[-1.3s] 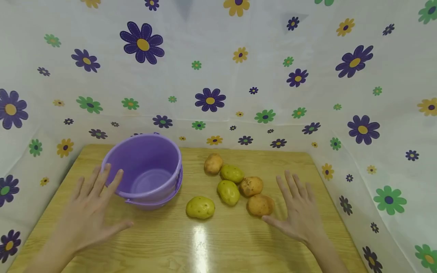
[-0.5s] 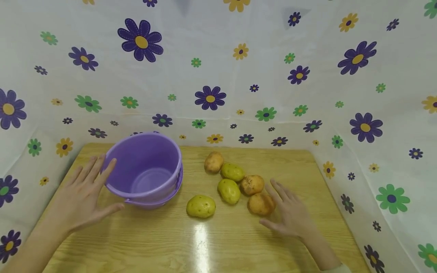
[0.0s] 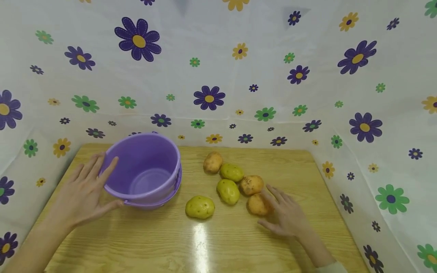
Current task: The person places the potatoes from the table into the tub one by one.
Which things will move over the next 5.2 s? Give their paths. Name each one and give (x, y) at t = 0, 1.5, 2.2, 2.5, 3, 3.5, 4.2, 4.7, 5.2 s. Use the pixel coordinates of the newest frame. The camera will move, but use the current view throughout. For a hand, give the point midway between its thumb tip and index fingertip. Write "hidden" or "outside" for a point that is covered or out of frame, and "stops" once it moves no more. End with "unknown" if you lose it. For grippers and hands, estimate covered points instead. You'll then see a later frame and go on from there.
brown potato: (260, 204) (260, 205) (253, 200) (246, 196) (234, 192) (224, 186) (201, 176) (183, 170) (168, 163)
right hand: (259, 203) (257, 203) (251, 198) (245, 194) (235, 189) (224, 184) (203, 175) (186, 169) (171, 164)

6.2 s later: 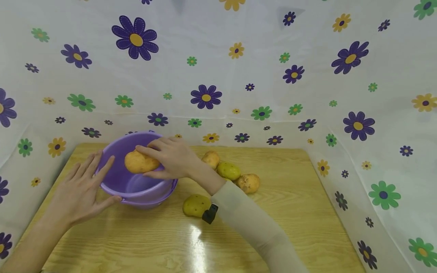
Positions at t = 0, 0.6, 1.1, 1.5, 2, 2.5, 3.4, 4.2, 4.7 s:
brown potato: (141, 162) (141, 164) (142, 167) (158, 179) stops
right hand: (146, 162) (143, 164) (144, 166) (143, 166) (149, 162) (160, 165) (184, 173) (195, 190) (195, 197)

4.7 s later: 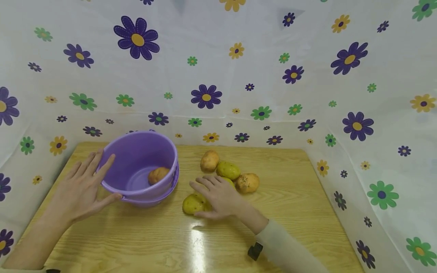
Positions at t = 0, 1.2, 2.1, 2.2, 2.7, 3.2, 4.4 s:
yellow-green potato: (197, 204) (197, 205) (196, 205) (196, 205) (197, 205) (198, 199) (199, 184)
right hand: (195, 196) (195, 202) (195, 203) (195, 203) (196, 203) (197, 198) (198, 182)

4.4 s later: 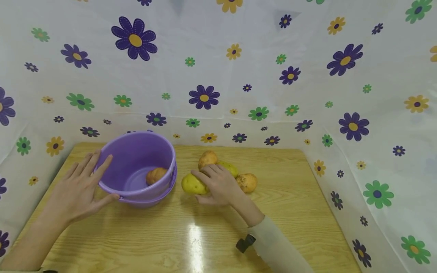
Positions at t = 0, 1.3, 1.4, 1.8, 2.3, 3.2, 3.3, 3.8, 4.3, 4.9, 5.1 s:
yellow-green potato: (197, 184) (179, 167) (177, 165) (168, 163) (154, 164) (145, 162) (145, 162) (146, 165) (139, 183) stops
right hand: (196, 183) (181, 165) (178, 164) (168, 163) (155, 163) (147, 162) (147, 162) (147, 164) (149, 163) (155, 161) (158, 162)

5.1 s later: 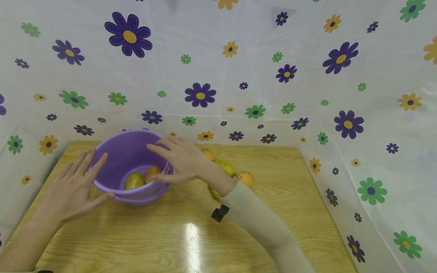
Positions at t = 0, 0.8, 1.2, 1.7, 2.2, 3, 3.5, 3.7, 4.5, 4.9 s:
right hand: (154, 161) (175, 168) (185, 172) (195, 176) (204, 180) (211, 183) (212, 184) (212, 184) (213, 187) (212, 188)

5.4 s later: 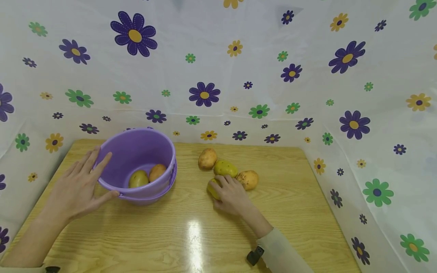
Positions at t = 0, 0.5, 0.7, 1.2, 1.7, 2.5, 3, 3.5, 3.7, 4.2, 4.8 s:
yellow-green potato: (217, 189) (213, 185) (210, 181) (204, 173) (197, 167) (184, 157) (171, 154) (161, 152) (156, 151) (146, 150) (140, 149)
right hand: (213, 189) (208, 184) (206, 181) (200, 172) (194, 166) (180, 157) (169, 154) (158, 153) (154, 152) (143, 152) (138, 153)

